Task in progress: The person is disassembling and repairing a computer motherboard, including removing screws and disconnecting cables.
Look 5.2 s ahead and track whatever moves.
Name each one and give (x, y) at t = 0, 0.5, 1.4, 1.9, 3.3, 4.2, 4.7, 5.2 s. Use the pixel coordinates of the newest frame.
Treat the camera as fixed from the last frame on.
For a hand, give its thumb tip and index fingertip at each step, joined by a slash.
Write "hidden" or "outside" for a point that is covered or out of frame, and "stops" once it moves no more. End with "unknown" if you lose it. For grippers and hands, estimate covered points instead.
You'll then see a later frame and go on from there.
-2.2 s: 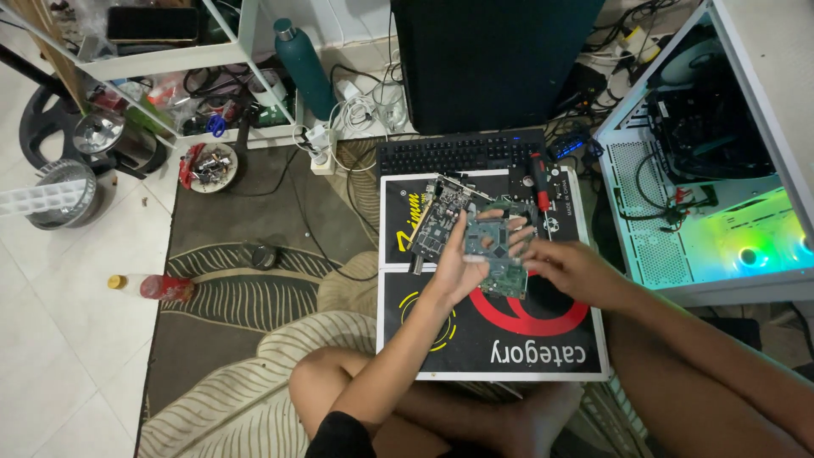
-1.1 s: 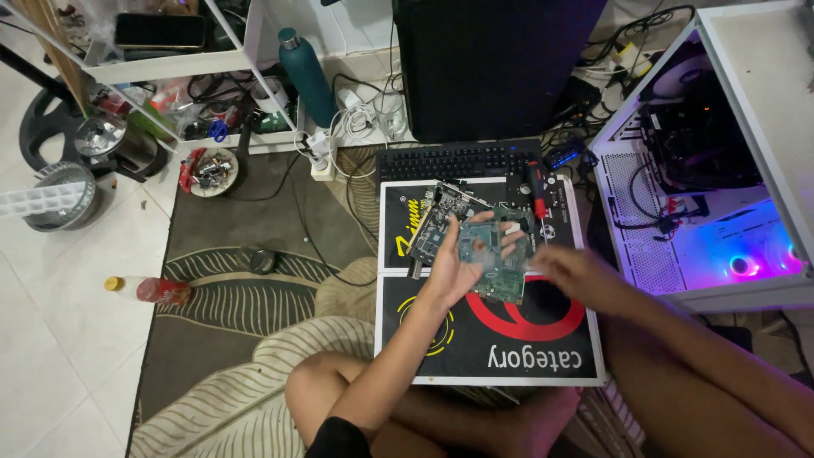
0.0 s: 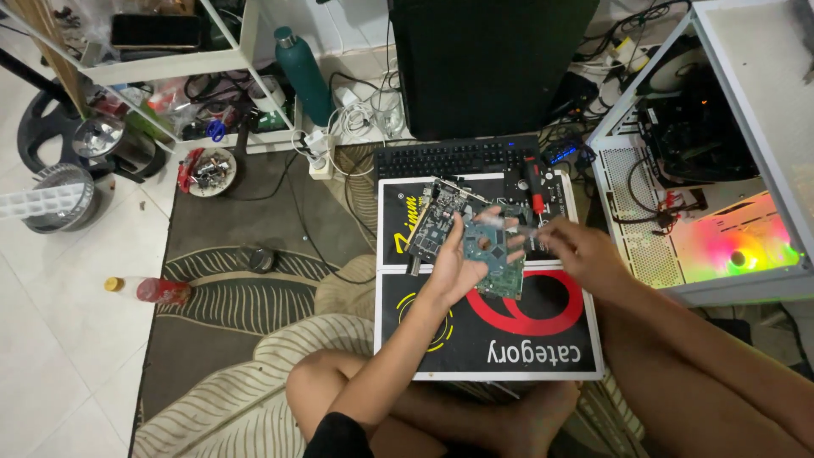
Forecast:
red and white toothbrush: (539, 233) (525, 241) (509, 269) (526, 244) (563, 239) (551, 262) stops
small blue circuit board: (485, 244) (486, 247) (488, 269) (505, 245) (502, 270) stops
left hand: (451, 211)/(496, 208) (449, 212)/(501, 206) (423, 218)/(485, 214) (485, 227)/(519, 228) (505, 266)/(506, 258) (508, 272)/(509, 270) (511, 273)/(511, 259) (512, 268)/(510, 251)
right hand: (540, 251)/(535, 251) (534, 254)/(534, 247) (503, 291)/(506, 281) (525, 263)/(522, 272) (541, 244)/(555, 254) (538, 265)/(555, 261) (543, 257)/(554, 260) (539, 263)/(554, 260)

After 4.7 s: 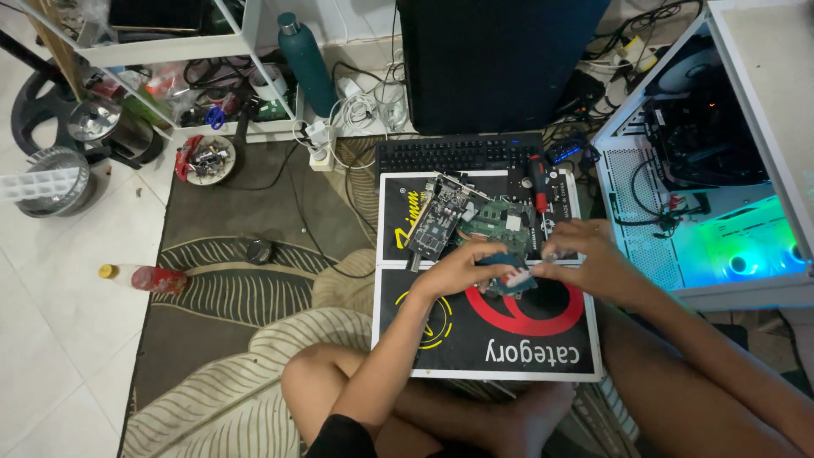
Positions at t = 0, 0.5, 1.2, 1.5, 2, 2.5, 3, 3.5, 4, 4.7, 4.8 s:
red and white toothbrush: (552, 263) (549, 266) (560, 249) (558, 253) (556, 254) (570, 233) (571, 240) (572, 234) (573, 227) (554, 254) (569, 237)
left hand: (511, 272)/(511, 258) (512, 267)/(510, 250) (512, 265)/(510, 243) (512, 261)/(509, 238) (510, 265)/(510, 250) (509, 268)/(510, 252) (514, 272)/(513, 254) (508, 276)/(509, 258) stops
right hand: (543, 256)/(554, 259) (539, 262)/(554, 260) (550, 251)/(569, 254) (549, 249)/(563, 255) (549, 247)/(564, 250) (559, 232)/(575, 237) (551, 245)/(571, 248) (551, 242)/(570, 242) (555, 236)/(568, 239) (543, 260)/(558, 258) (552, 246)/(570, 248)

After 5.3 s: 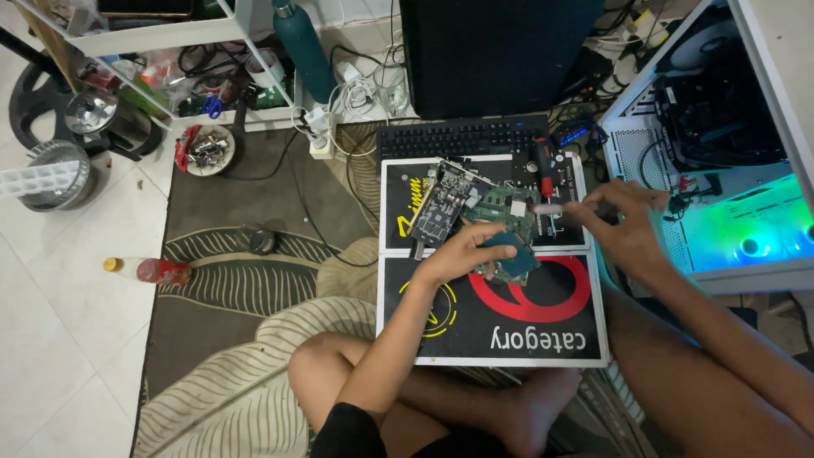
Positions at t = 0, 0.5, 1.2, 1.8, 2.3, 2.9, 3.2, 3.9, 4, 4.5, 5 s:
red and white toothbrush: (582, 210) (577, 216) (570, 224) (590, 208) (578, 220) (579, 219) (585, 202) (550, 232) (546, 236) (570, 209) (555, 224)
small blue circuit board: (511, 253) (518, 257) (518, 255) (521, 251) (515, 240) (516, 238) (519, 228) (508, 224) stops
left hand: (517, 252)/(516, 235) (521, 255)/(524, 241) (519, 254)/(521, 235) (522, 255)/(530, 247) (525, 251)/(531, 237) (524, 252)/(530, 241) (520, 238)/(520, 234) (451, 198)/(513, 191) (452, 198)/(514, 191) (503, 220)/(511, 206) (515, 228)/(515, 200)
right hand: (564, 217)/(575, 222) (560, 224)/(576, 228) (556, 229)/(572, 230) (583, 211)/(589, 216) (582, 223)/(578, 226) (581, 220)/(576, 229) (588, 210)/(579, 214) (569, 238)/(562, 229) (565, 244)/(556, 236) (584, 223)/(580, 213) (550, 236)/(562, 234)

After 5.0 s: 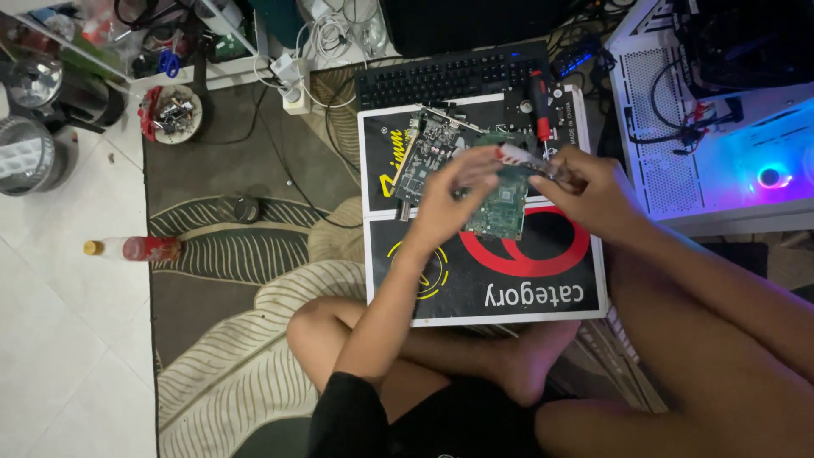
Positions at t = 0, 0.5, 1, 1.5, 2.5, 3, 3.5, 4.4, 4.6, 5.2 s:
red and white toothbrush: (544, 168) (526, 182) (560, 141) (569, 116) (548, 147) (532, 218) (527, 197) (497, 100) (535, 81) (536, 175)
small blue circuit board: (490, 181) (514, 198) (516, 189) (516, 189) (516, 189) (510, 186) (506, 187) (468, 167) (463, 163) (439, 144)
black graphics card board: (429, 155) (443, 154) (447, 149) (512, 158) (479, 156) stops
black finned heatsink: hidden hidden hidden (435, 145) (425, 130) (397, 121) (375, 129) (407, 184) (448, 192) (478, 177)
left hand: (498, 178)/(497, 146) (467, 186)/(429, 127) (452, 183)/(429, 115) (510, 192)/(499, 138) (446, 141)/(419, 113) (420, 132)/(384, 113) (363, 130)/(373, 112) (373, 156)/(423, 158) (414, 161)/(463, 160) (463, 143)/(493, 140)
right hand: (539, 182)/(552, 179) (525, 206)/(532, 181) (553, 166)/(559, 147) (564, 139)/(563, 136) (539, 172)/(555, 165) (509, 237)/(519, 205) (500, 215)/(514, 185) (480, 141)/(503, 130) (533, 92)/(526, 116) (541, 170)/(539, 178)

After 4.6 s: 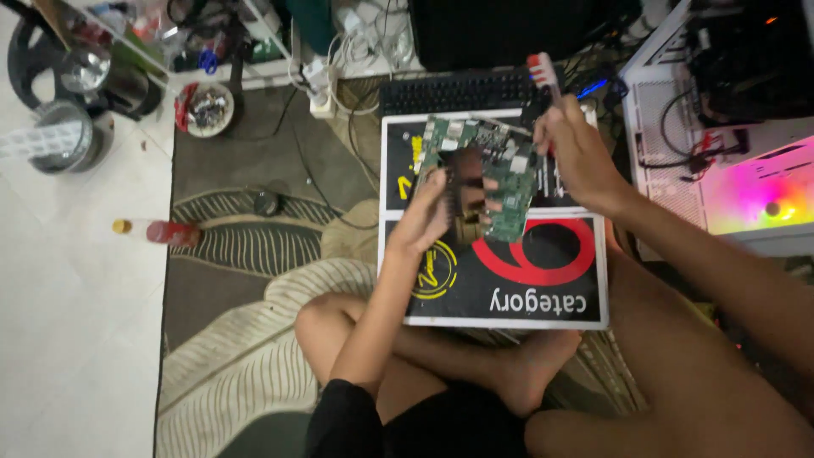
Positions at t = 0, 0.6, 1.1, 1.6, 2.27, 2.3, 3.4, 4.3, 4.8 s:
red and white toothbrush: (555, 98) (550, 187) (542, 193) (557, 168) (528, 222) (534, 203) (544, 184) (548, 167) (547, 165)
small blue circuit board: (481, 168) (461, 145) (461, 145) (461, 145) (461, 145) (461, 145) hidden hidden hidden
black finned heatsink: (464, 197) (494, 186) (490, 185) (492, 190) (491, 190) (491, 191) (487, 186) (486, 196) (485, 196)
left hand: (435, 165)/(481, 168) (482, 153)/(511, 152) (478, 143)/(506, 146) (478, 145)/(514, 153) (480, 140)/(507, 143) (479, 141)/(505, 143) (470, 144)/(508, 149) (479, 145)/(506, 142) (476, 145)/(504, 142)
right hand: (553, 108)/(544, 131) (555, 182)/(553, 190) (538, 198)/(572, 180) (542, 183)/(575, 180) (521, 233)/(544, 210) (529, 215)/(554, 198) (554, 186)/(554, 183) (560, 189)/(547, 182) (556, 190)/(546, 182)

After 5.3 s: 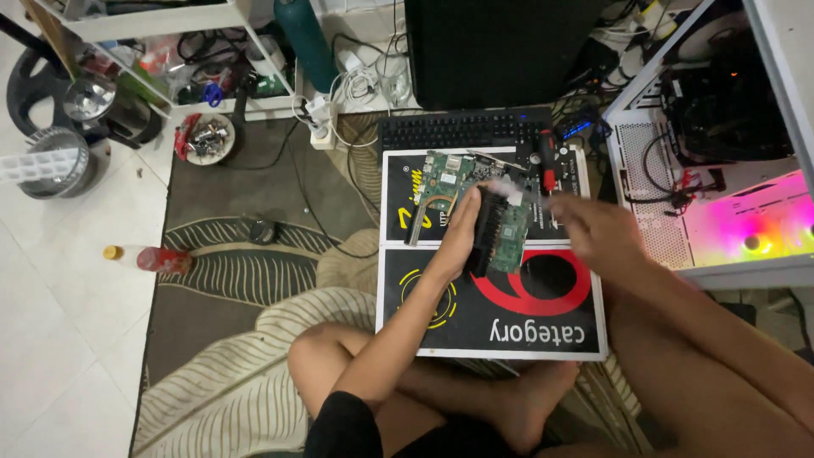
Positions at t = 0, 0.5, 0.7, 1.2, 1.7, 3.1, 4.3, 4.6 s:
red and white toothbrush: (541, 200) (539, 209) (525, 224) (525, 233) (523, 239) (517, 257) (539, 212) (536, 214)
left hand: (474, 190)/(501, 188) (469, 188)/(495, 185) (468, 187)/(493, 185) (457, 187)/(485, 185) (463, 190)/(491, 189) (461, 188)/(490, 184) (462, 189)/(492, 188) (469, 190)/(497, 188)
right hand: (556, 221)/(544, 207) (552, 225)/(543, 216) (547, 243)/(537, 234) (541, 249)/(532, 244) (540, 250)/(529, 243) (540, 257)/(531, 248) (551, 238)/(540, 230) (550, 231)/(539, 230)

